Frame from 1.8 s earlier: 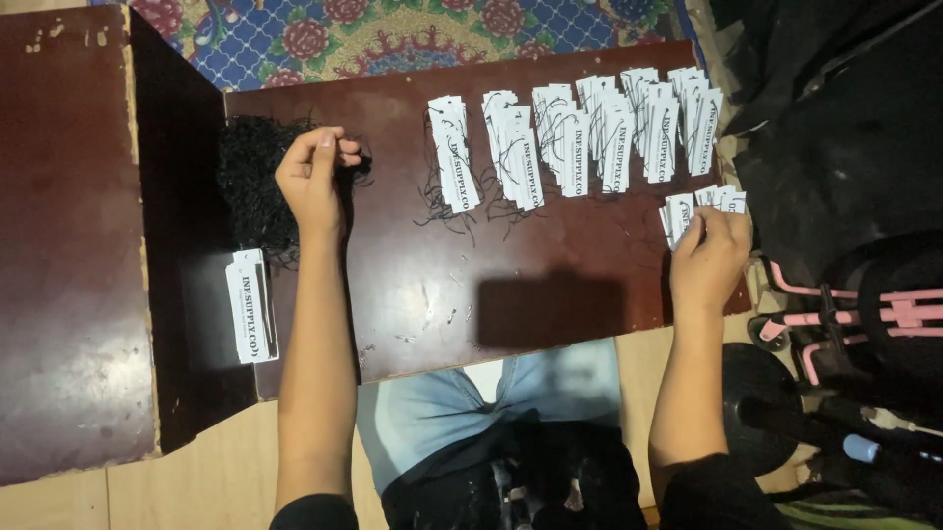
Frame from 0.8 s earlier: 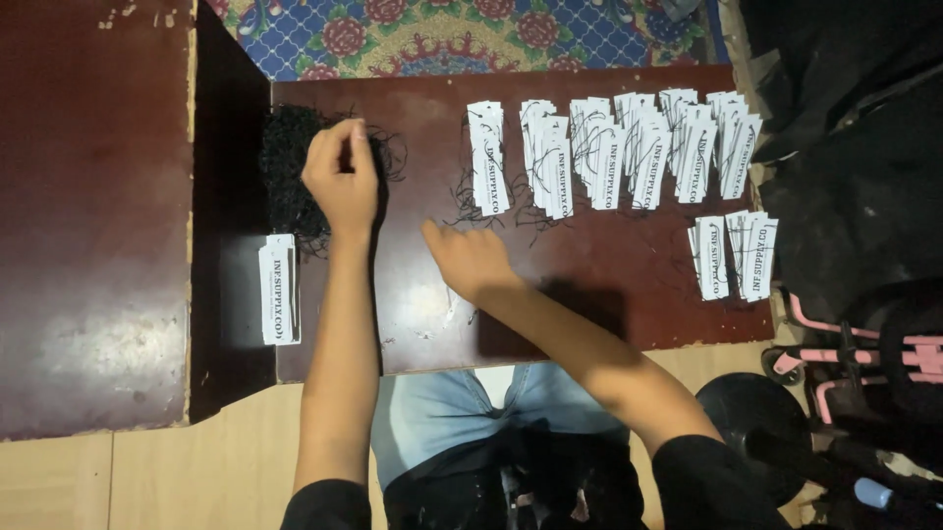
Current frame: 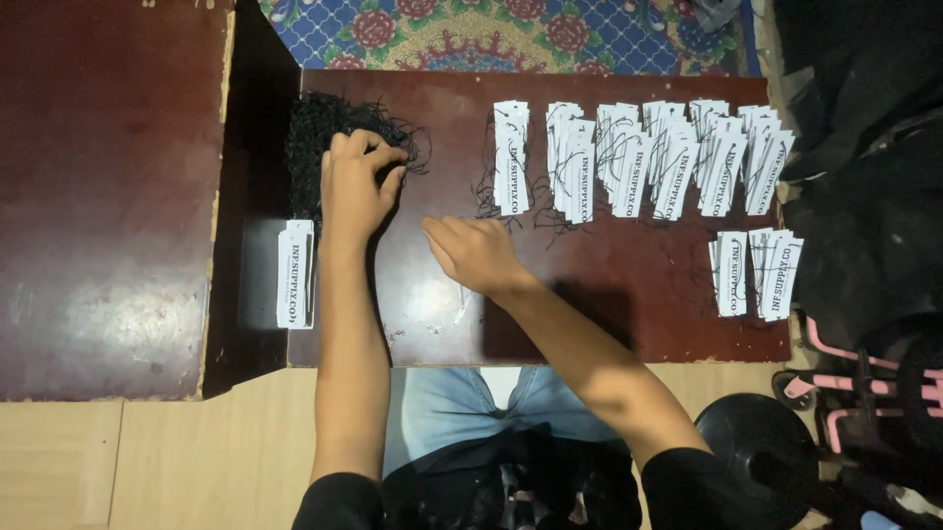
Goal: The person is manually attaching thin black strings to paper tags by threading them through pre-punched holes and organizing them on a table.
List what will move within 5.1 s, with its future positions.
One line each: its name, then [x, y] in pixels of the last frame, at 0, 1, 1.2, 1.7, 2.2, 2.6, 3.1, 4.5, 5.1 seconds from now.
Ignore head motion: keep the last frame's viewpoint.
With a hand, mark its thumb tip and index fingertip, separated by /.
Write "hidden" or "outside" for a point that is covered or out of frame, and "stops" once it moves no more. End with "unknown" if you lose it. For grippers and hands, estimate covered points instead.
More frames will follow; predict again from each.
thin black string: hidden hidden [376, 124] [441, 179] [430, 183] [470, 181] [487, 155] [469, 182] [472, 187]
left hand: [397, 173]/[402, 162] [378, 130]/[381, 128] [367, 125]/[372, 121] [441, 187]/[442, 179] [411, 151]/[418, 150] [340, 121]/[340, 116] [394, 141]/[397, 128] [465, 182]/[467, 176] [469, 192]/[473, 182]
right hand: [433, 230]/[422, 225] [433, 228]/[424, 223] [433, 225]/[424, 220] [441, 207]/[442, 176] [442, 209]/[433, 210] [486, 180]/[473, 184] [500, 165]/[495, 150] [475, 188]/[484, 187] [475, 190]/[486, 190]

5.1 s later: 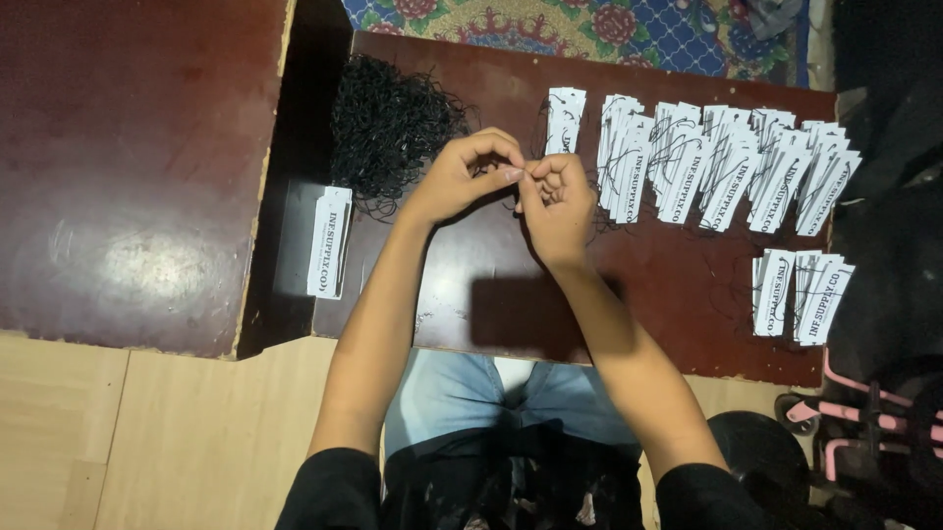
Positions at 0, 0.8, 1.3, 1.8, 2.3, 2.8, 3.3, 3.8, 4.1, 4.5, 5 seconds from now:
white printed paper tag: [327, 244] [327, 244] [321, 246] [377, 233] [522, 168] [517, 162] [518, 182] [499, 160] [484, 129] [465, 114] [470, 119]
thin black string: [523, 171] [499, 129] [499, 128] [497, 126] [499, 136] [503, 139] [512, 141] [510, 134] [471, 146] [477, 158] [471, 157]
left hand: [522, 175]/[525, 166] [494, 125]/[494, 104] [494, 125]/[493, 104] [493, 123]/[493, 107] [505, 133]/[505, 95] [506, 143]/[506, 107] [513, 151]/[509, 135] [495, 126]/[495, 129] [461, 101]/[463, 103] [436, 90]/[442, 94] [444, 92]/[442, 90]
right hand: [525, 174]/[537, 175] [335, 239]/[346, 204] [341, 252]/[340, 197] [373, 201]/[376, 190] [528, 142]/[534, 123] [524, 141]/[519, 129] [522, 144]/[518, 143] [526, 146]/[524, 151] [491, 193]/[496, 205] [493, 197]/[496, 204] [493, 186]/[491, 192]

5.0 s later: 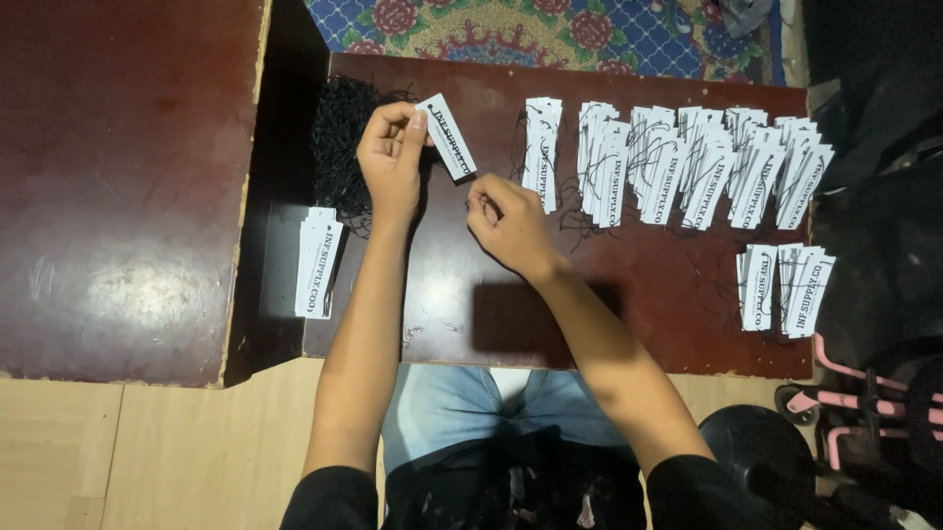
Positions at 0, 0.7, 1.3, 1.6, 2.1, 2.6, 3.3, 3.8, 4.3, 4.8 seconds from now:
white printed paper tag: [446, 137] [438, 135] [435, 136] [449, 142] [480, 167] [491, 164] [829, 268] [771, 290] [769, 285] [760, 278]
thin black string: [451, 174] [448, 178] [445, 179] [455, 193] [466, 197] [473, 208] hidden hidden hidden hidden
left hand: [419, 113]/[418, 110] [406, 112]/[407, 110] [408, 110]/[403, 107] [427, 119]/[424, 114] [469, 139]/[466, 136] [446, 129]/[456, 134] [454, 130]/[455, 144] [455, 133]/[457, 149] [456, 132]/[458, 147] [457, 130]/[460, 141]
right hand: [475, 201]/[472, 207] [462, 209]/[459, 215] [458, 211]/[454, 217] [458, 197]/[461, 201] [498, 169]/[496, 158] [509, 168]/[502, 155] [842, 275]/[842, 266] [793, 302]/[783, 293] [784, 294]/[781, 290] [740, 281]/[782, 275]

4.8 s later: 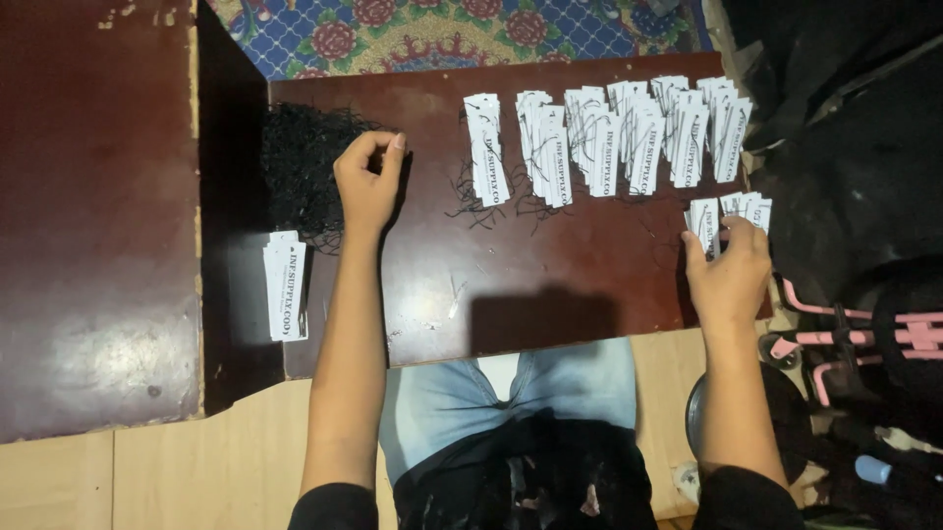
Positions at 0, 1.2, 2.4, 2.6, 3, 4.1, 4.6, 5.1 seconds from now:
thin black string: hidden [356, 128] [402, 144] [403, 135] [429, 125] [437, 117] [380, 156] [385, 176]
left hand: [400, 137]/[405, 147] [341, 126]/[348, 113] [394, 142]/[398, 130] [388, 139]/[392, 139] [392, 137]/[390, 141] [344, 139]/[352, 143] [353, 129]/[360, 149] [282, 146]/[301, 146]
right hand: [692, 237]/[727, 224] [389, 176]/[380, 162] [413, 150]/[405, 145] [427, 139]/[414, 133] [466, 120]/[457, 111] [506, 111]/[494, 104] [406, 180]/[400, 183] [409, 192]/[406, 200]

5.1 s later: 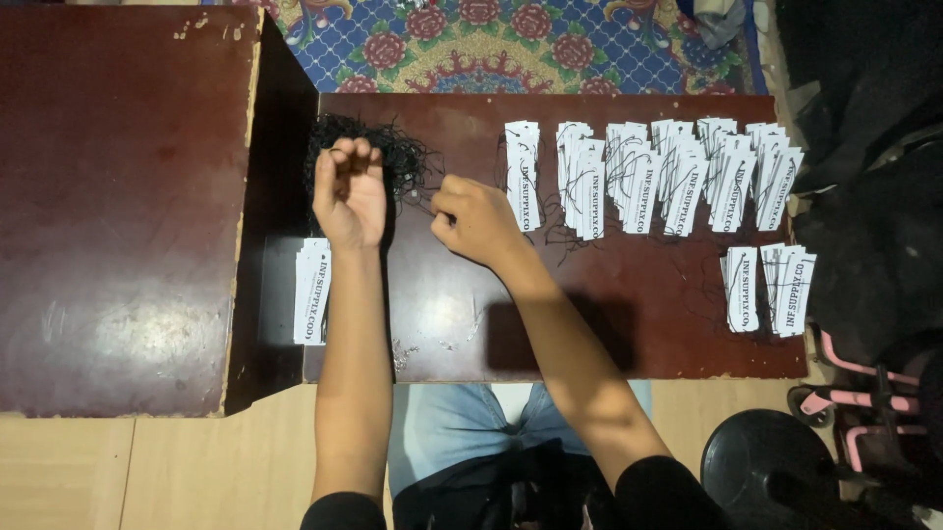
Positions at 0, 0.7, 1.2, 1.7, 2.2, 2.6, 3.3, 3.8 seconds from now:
thin black string: [421, 193] [422, 178] [437, 175] [439, 172] [434, 180] [449, 171] [456, 179] [448, 183]
left hand: [327, 157]/[344, 159] [402, 150]/[401, 139] [429, 164]/[433, 151] [414, 162]/[415, 122] [414, 163]/[415, 122] [440, 173]/[454, 160] [444, 178]/[449, 180] [442, 178]/[445, 184]
right hand: [443, 211]/[439, 218] [444, 215]/[443, 225] [439, 202]/[438, 199] [446, 180]/[440, 167] [440, 185]/[440, 179] [458, 169]/[460, 168] [383, 207]/[387, 206] [318, 283]/[340, 258]

